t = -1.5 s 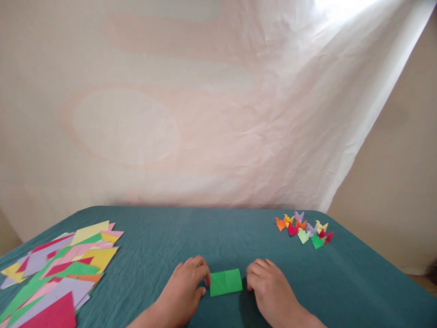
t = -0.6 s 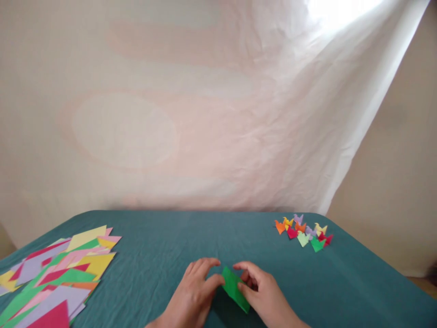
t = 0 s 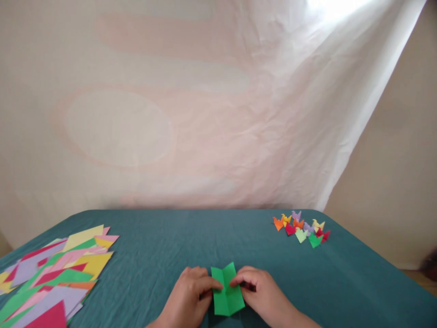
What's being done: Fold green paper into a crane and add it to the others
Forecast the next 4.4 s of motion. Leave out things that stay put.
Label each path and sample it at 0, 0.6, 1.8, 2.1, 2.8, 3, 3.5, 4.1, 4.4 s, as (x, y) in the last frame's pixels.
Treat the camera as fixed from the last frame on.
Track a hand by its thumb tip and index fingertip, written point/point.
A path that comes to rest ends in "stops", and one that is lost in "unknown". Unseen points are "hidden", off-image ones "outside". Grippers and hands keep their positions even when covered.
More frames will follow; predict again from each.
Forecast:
green origami paper: (227, 290) (226, 266) (224, 267) (226, 268) (226, 276) (225, 271) (224, 282) (227, 281) (228, 288)
left hand: (208, 293)/(224, 294) (219, 279)/(217, 276) (220, 277)/(217, 288) (221, 279)/(218, 293) (224, 287)/(225, 291) (221, 283)/(222, 286) (222, 299)/(227, 303) (227, 288)/(226, 297) (227, 285)/(227, 294)
right hand: (244, 291)/(230, 290) (238, 271)/(236, 273) (235, 272)/(239, 281) (233, 278)/(238, 287) (232, 285)/(236, 293) (234, 277)/(239, 286) (231, 283)/(233, 291) (228, 287)/(232, 294) (229, 285)/(233, 294)

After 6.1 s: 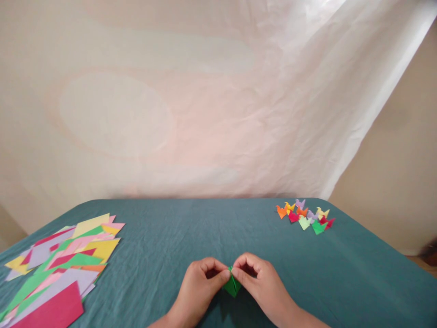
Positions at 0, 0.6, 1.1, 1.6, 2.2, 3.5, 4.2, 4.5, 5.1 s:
green origami paper: (233, 283) (232, 285) (231, 287) (234, 289) (231, 280) (230, 269) (230, 270) (230, 272) (231, 277)
left hand: (230, 272)/(230, 279) (231, 273)/(229, 280) (231, 275)/(229, 281) (235, 274)/(231, 277) (235, 285)/(232, 282) (230, 270)/(225, 274) (236, 278)/(226, 279) (237, 280)/(226, 281) (238, 286)/(228, 285)
right hand: (234, 270)/(236, 277) (234, 272)/(236, 278) (233, 274)/(235, 278) (234, 273)/(234, 274) (234, 273)/(234, 265) (235, 270)/(234, 271) (237, 269)/(235, 273) (238, 270)/(232, 274) (238, 270)/(238, 279)

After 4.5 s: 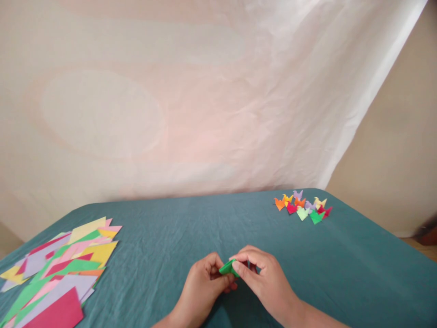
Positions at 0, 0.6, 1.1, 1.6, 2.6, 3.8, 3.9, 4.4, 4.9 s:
green origami paper: (229, 268) (229, 272) (228, 266) (232, 269) (229, 267) (230, 275) (231, 278) (235, 287) (224, 276)
left hand: (235, 275)/(225, 277) (237, 281)/(227, 280) (233, 274)/(226, 275) (230, 266)/(234, 270) (228, 259)/(230, 267) (229, 266)/(230, 276) (230, 268)/(230, 281) (233, 277)/(231, 289) (227, 271)/(222, 276)
right hand: (236, 265)/(231, 269) (236, 265)/(236, 274) (235, 261)/(233, 267) (235, 262)/(229, 264) (236, 263)/(225, 255) (235, 266)/(230, 270) (234, 266)/(231, 271) (235, 267)/(235, 276) (238, 271)/(224, 279)

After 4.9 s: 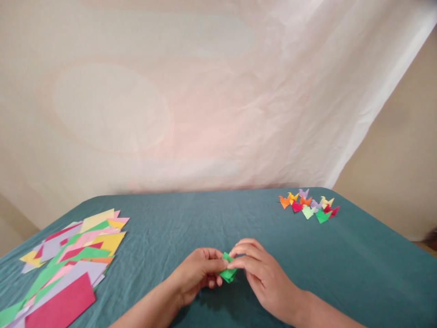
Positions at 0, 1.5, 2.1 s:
green origami paper: (228, 269) (234, 265) (236, 274)
left hand: (231, 264)/(226, 268) (234, 261)/(234, 269) (237, 269)/(235, 276)
right hand: (243, 265)/(228, 271) (237, 261)/(238, 265) (237, 269)/(240, 270)

